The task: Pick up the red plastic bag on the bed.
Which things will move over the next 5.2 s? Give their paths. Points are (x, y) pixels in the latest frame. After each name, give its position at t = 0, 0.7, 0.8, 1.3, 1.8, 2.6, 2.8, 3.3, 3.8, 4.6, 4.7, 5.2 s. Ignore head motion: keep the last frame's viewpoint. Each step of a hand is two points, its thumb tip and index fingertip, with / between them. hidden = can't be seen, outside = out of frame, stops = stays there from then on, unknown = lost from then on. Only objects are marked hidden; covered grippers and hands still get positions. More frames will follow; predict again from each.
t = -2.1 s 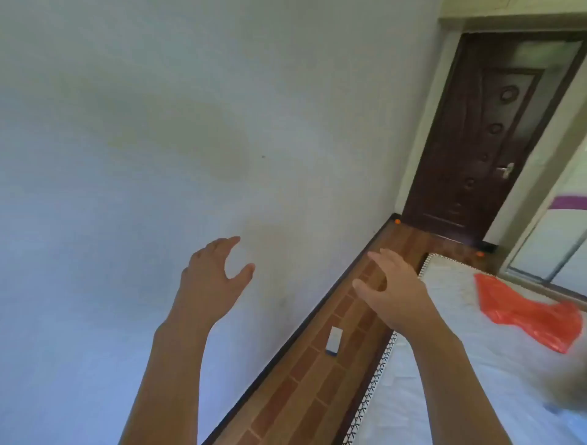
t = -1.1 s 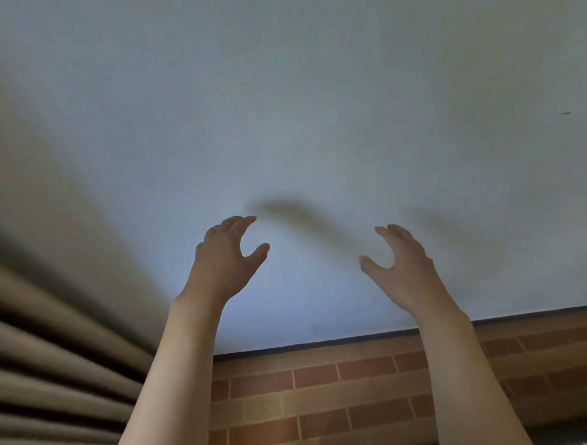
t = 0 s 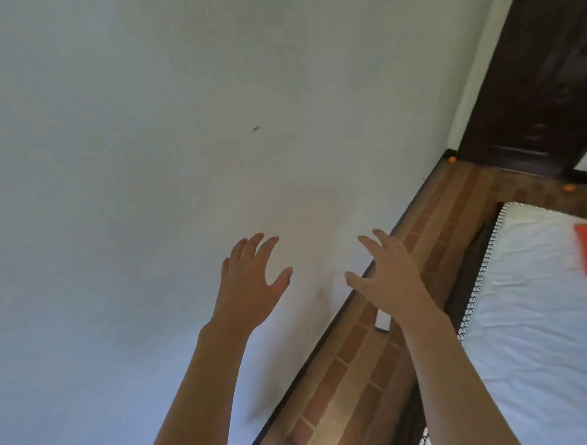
left hand: (289, 266)/(275, 237) (331, 239)/(332, 223) (330, 236)/(332, 220) (348, 195)/(347, 182) (425, 143)/(419, 127) (488, 103)/(486, 91) (477, 111)/(476, 99) (463, 91)/(460, 81) (486, 84)/(478, 78) (520, 61)/(519, 53) (524, 57)/(524, 49) (547, 57)/(553, 51)
right hand: (343, 270)/(358, 234) (365, 261)/(394, 246) (365, 259)/(393, 242) (388, 216)/(412, 195) (470, 162)/(491, 144) (535, 129)/(565, 110) (520, 128)/(548, 113) (498, 103)/(519, 89) (520, 93)/(535, 82) (549, 69)/(565, 61) (553, 65)/(570, 56) (573, 58)/outside

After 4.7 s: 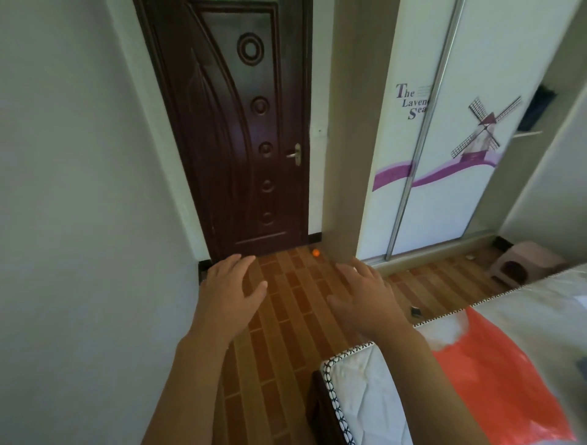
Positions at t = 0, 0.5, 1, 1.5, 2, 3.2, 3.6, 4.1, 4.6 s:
left hand: (265, 279)/(251, 253) (287, 241)/(283, 222) (280, 206)/(276, 194) (271, 180)/(267, 171) (283, 155)/(285, 150) (360, 140)/(364, 135) (408, 142)/(415, 138) (445, 150)/(458, 149) (457, 170)/(473, 177)
right hand: (328, 293)/(334, 259) (334, 253)/(349, 236) (307, 207)/(319, 196) (295, 178)/(305, 174) (303, 163)/(318, 156) (377, 151)/(391, 148) (422, 158)/(439, 157) (443, 166)/(466, 170) (452, 191)/(474, 199)

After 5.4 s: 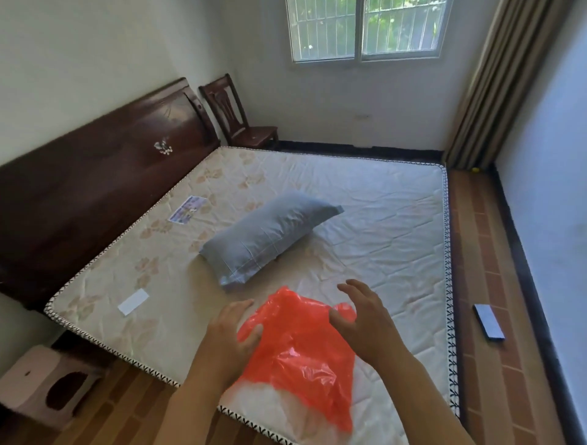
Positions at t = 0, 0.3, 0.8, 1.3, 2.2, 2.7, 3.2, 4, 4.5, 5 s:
left hand: (261, 324)/(255, 301) (260, 322)/(259, 305) (245, 349)/(242, 331) (232, 383)/(221, 353) (243, 383)/(246, 380) (278, 362)/(284, 360) (306, 358)/(313, 351) (267, 381)/(273, 374) outside outside
right hand: (329, 309)/(337, 284) (301, 323)/(313, 307) (286, 352)/(297, 335) (293, 390)/(310, 363) (303, 407)/(305, 391) (332, 372)/(327, 360) (347, 395)/(345, 377) outside/(395, 428) outside outside

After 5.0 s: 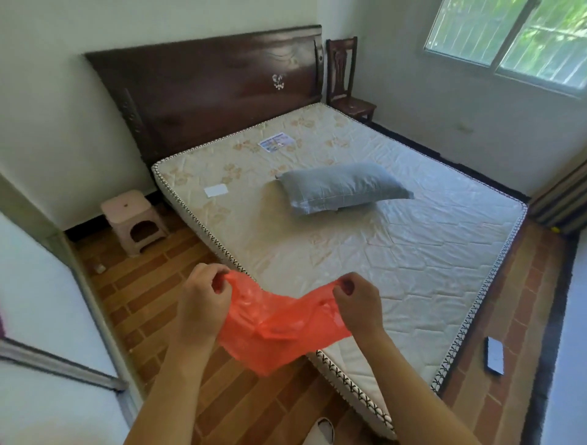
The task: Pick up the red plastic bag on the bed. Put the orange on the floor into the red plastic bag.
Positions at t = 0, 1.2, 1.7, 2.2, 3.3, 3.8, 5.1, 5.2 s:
red plastic bag: (280, 323) (280, 323) (280, 323) (280, 323) outside outside outside outside
left hand: (225, 281)/(228, 272) (57, 401)/(53, 393) outside unknown
right hand: (338, 288)/(336, 286) (157, 281)/(159, 283) (85, 388)/(87, 389) outside unknown

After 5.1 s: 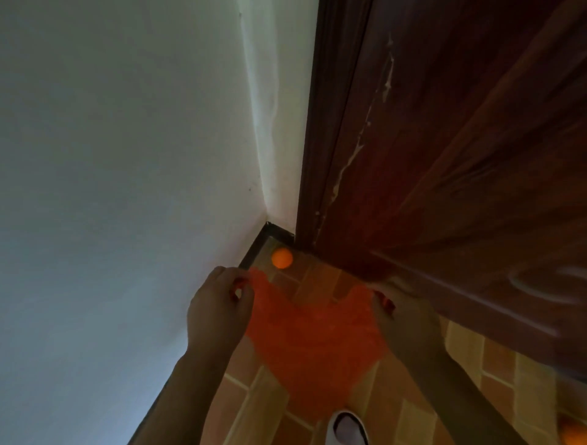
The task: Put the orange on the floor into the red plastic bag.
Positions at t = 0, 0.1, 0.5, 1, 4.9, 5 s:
red plastic bag: (314, 341) (321, 342) (327, 328) (321, 313) (304, 339) (304, 339)
left hand: (246, 286)/(251, 277) (251, 286)/(257, 279) (282, 289)/(286, 276) (290, 314)/(297, 287) (266, 312)/(265, 279) (260, 305)/(264, 277)
right hand: (372, 298)/(366, 288) (371, 297)/(366, 288) (381, 297)/(377, 280) (324, 314)/(323, 280) (317, 318)/(320, 288) (309, 310)/(312, 281)

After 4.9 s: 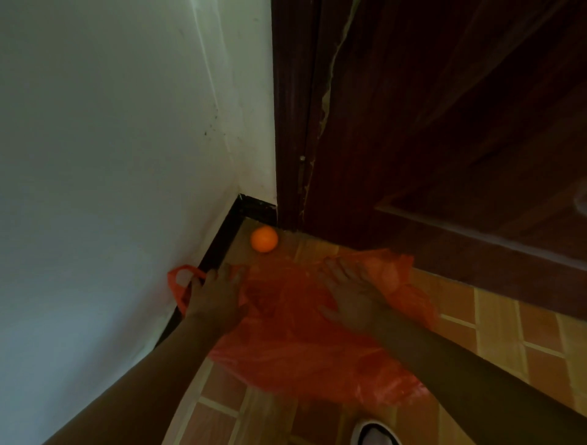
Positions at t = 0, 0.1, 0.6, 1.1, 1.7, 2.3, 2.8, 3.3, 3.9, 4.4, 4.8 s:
red plastic bag: (307, 335) (307, 335) (307, 335) (307, 335) (300, 341) (319, 349) (323, 348) (323, 349) (314, 389) (345, 417) outside
orange: (264, 239) (264, 239) (260, 240) (266, 255) (295, 283) (340, 353) (347, 349) (347, 349) (339, 352) (340, 437) hidden
left hand: (250, 303)/(244, 261) (240, 295)/(242, 259) (235, 300)/(242, 265) (232, 297)/(239, 264) (225, 288)/(234, 274) (251, 289)/(251, 284) (250, 301)/(251, 292) (255, 288)/(257, 281) (236, 339)/(238, 339) outside/(98, 414) unknown
right hand: (318, 303)/(318, 264) (307, 293)/(306, 256) (262, 247)/(260, 223) (265, 264)/(257, 238) (292, 298)/(285, 268) (336, 357)/(334, 345) (368, 314)/(365, 285) (380, 300)/(380, 287) (376, 317)/(380, 308) outside unknown

